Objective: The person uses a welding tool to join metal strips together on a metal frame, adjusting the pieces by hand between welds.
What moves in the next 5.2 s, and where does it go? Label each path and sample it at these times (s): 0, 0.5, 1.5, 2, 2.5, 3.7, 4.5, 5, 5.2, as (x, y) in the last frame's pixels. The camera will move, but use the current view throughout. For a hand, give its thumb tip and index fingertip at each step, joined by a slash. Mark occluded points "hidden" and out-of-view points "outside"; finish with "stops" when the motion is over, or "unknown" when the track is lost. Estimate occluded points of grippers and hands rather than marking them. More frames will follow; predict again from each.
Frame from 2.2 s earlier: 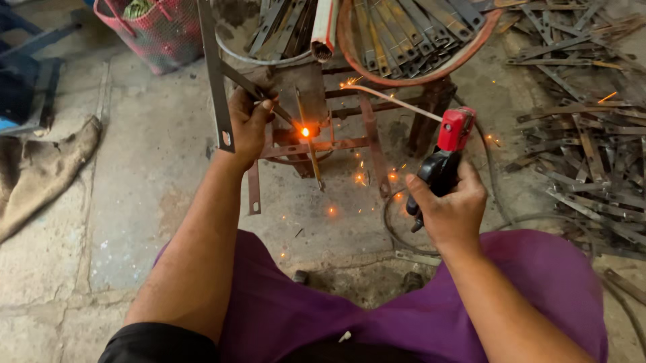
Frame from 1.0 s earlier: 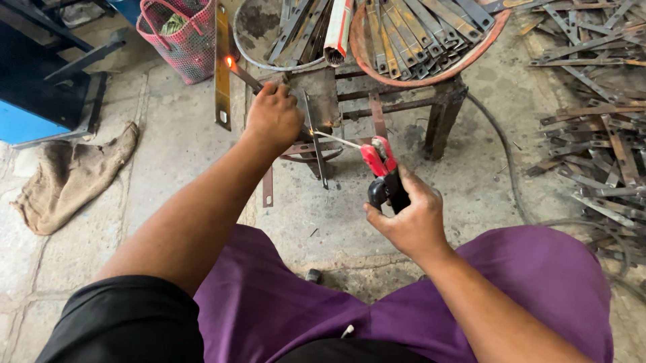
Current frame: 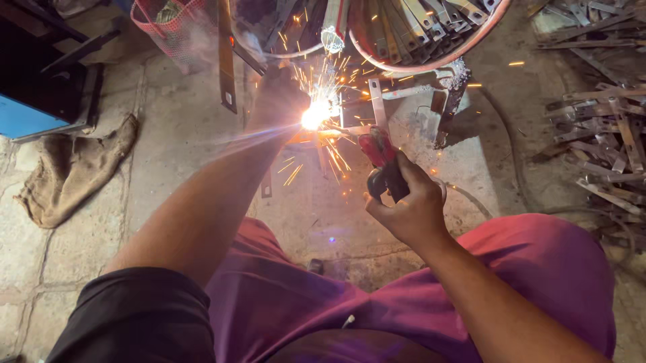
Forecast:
red and black welding electrode holder: (386, 164) (386, 164) (387, 162) (388, 161) (573, 175) hidden hidden hidden hidden
welded H-shaped metal strip assembly: (271, 83) (272, 83) (273, 82) (274, 81) (241, 114) hidden hidden hidden hidden
left hand: (295, 103)/(296, 102) (295, 94)/(297, 94) (294, 102)/(295, 103) (295, 103)/(295, 101) (277, 131)/(278, 124) (396, 191)/(397, 170) (382, 185)/(389, 169) (387, 192)/(396, 177) (390, 193)/(399, 177)
right hand: (370, 193)/(392, 146) (368, 195)/(386, 149) (371, 194)/(384, 162) (372, 194)/(387, 156) (567, 175)/(630, 150) outside outside outside outside

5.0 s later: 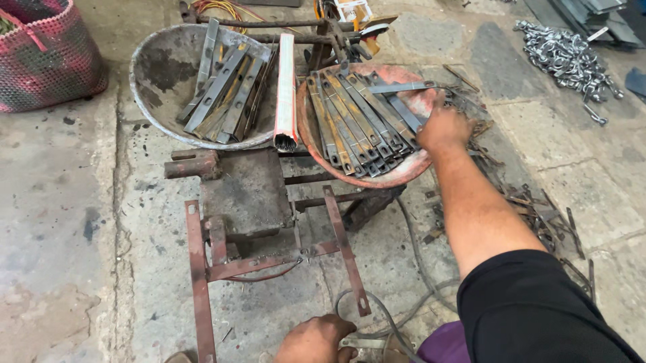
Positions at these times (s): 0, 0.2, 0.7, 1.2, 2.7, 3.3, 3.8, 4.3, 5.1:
light grey slotted metal strip: (404, 111) (400, 108) (424, 126) (301, 258) (172, 318) (157, 323) (160, 333) (162, 326) (165, 339)
dark grey slotted metal strip: (434, 127) (433, 128) (430, 131) (316, 274) (325, 254) (324, 248) (322, 249) stops
left hand: (350, 357)/(351, 331) (351, 355)/(352, 328) (354, 344)/(351, 321) (342, 294)/(337, 286) (192, 319)/(165, 289) (182, 313)/(167, 281) (188, 320)/(186, 291) (190, 293)/(152, 272) (190, 298)/(162, 275)
right hand: (420, 132)/(439, 92) (423, 125)/(431, 99) (455, 136)/(455, 109) (361, 313)/(382, 264) (336, 289)/(345, 244) (334, 282)/(342, 240) (331, 283)/(338, 243) stops

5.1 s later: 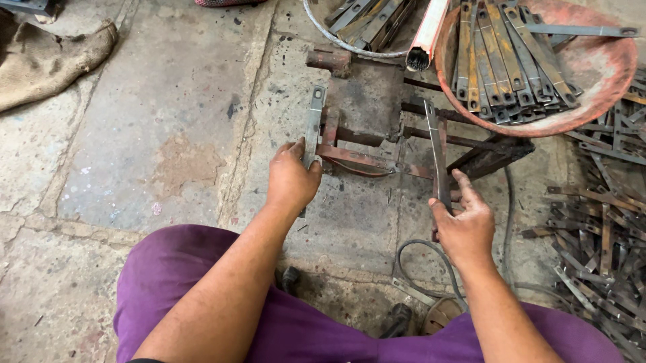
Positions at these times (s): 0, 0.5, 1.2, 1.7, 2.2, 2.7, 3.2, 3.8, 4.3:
light grey slotted metal strip: (311, 148) (309, 149) (304, 150) (303, 159) stops
dark grey slotted metal strip: (437, 161) (436, 162) (436, 167) (429, 159) (409, 192) (333, 45) (311, 18) (311, 23) (324, 53)
left hand: (315, 163)/(300, 139) (314, 163)/(299, 136) (312, 165)/(298, 139) (385, 185)/(375, 171) (375, 154)/(352, 113) (304, 65)/(312, 49) (296, 12)/(286, 9) (308, 5)/(297, 0) (324, 50)/(314, 47)
right hand: (432, 201)/(454, 171) (430, 202)/(451, 171) (434, 202)/(459, 171) (437, 207)/(462, 172) (424, 234)/(458, 180) (512, 201)/(482, 183) (476, 204)/(459, 187) stops

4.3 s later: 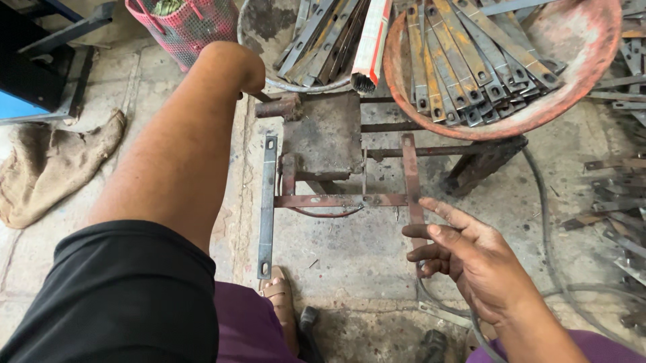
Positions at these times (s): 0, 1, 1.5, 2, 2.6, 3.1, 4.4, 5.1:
dark grey slotted metal strip: (256, 95) (258, 106) (257, 98) (255, 90) (241, 198) (330, 275) (414, 200) (416, 199)
left hand: (253, 93)/(245, 92) (263, 103)/(256, 106) (264, 111)/(258, 112) (253, 95)/(247, 95) (231, 225)/(243, 205) (238, 176)/(248, 164) (387, 335)/(391, 316) (392, 333)/(394, 314)
right hand: (435, 228)/(421, 206) (439, 231)/(424, 211) (442, 225)/(428, 204) (431, 226)/(420, 205) (400, 249)/(422, 205) (350, 334)/(343, 287) (405, 237)/(436, 193) (409, 236)/(437, 194)

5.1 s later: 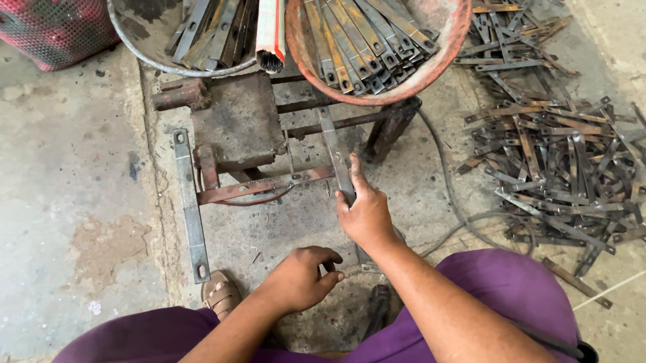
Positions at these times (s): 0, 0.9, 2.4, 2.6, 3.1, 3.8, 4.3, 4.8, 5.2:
rust-streaked metal strip with central holes: hidden hidden hidden hidden (187, 10) outside (170, 32) (262, 167) (252, 178)
left hand: (339, 278)/(338, 263) (338, 276)/(337, 260) (339, 281)/(337, 262) (334, 281)/(332, 262) (191, 78)/(183, 81) (214, 30)/(208, 29) (159, 58)/(183, 57) (263, 185)/(258, 155) (268, 185)/(273, 167)
right hand: (338, 193)/(354, 152) (354, 194)/(378, 150) (346, 238)/(374, 173) (353, 205)/(391, 138) (353, 193)/(372, 148) (358, 186)/(370, 155) (349, 187)/(361, 156) (354, 186)/(364, 157) (354, 185)/(363, 158)

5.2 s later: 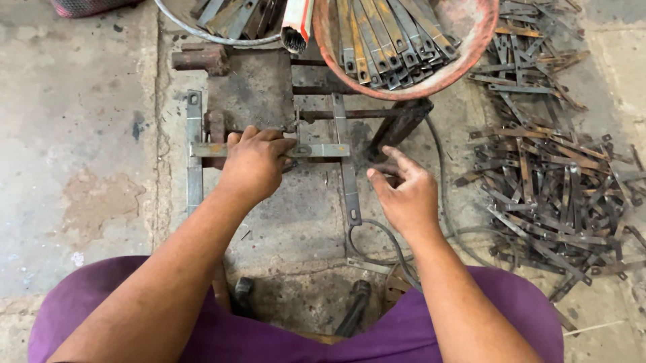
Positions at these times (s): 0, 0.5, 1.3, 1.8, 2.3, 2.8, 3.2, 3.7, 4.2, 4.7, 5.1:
rust-streaked metal strip with central holes: (271, 150) (272, 152) (277, 152) (280, 149) (275, 151) (277, 154) (279, 156) (282, 158) (276, 154) (288, 147) (288, 149)
left hand: (284, 160)/(292, 144) (285, 161)/(291, 146) (290, 162)/(296, 143) (230, 143)/(249, 116) (223, 152)/(250, 116) (223, 151)/(250, 117) (222, 153)/(252, 116) (225, 155)/(254, 115) (263, 180)/(277, 142) (296, 179)/(302, 147) (294, 177)/(301, 151)
right hand: (371, 174)/(383, 150) (368, 169)/(381, 145) (363, 168)/(374, 144) (359, 165)/(372, 119) (333, 165)/(309, 117) (334, 166)/(314, 120) (337, 166)/(316, 122) (338, 171)/(319, 119) (582, 218)/(642, 194) (567, 293)/(560, 290) (580, 321)/(559, 316)

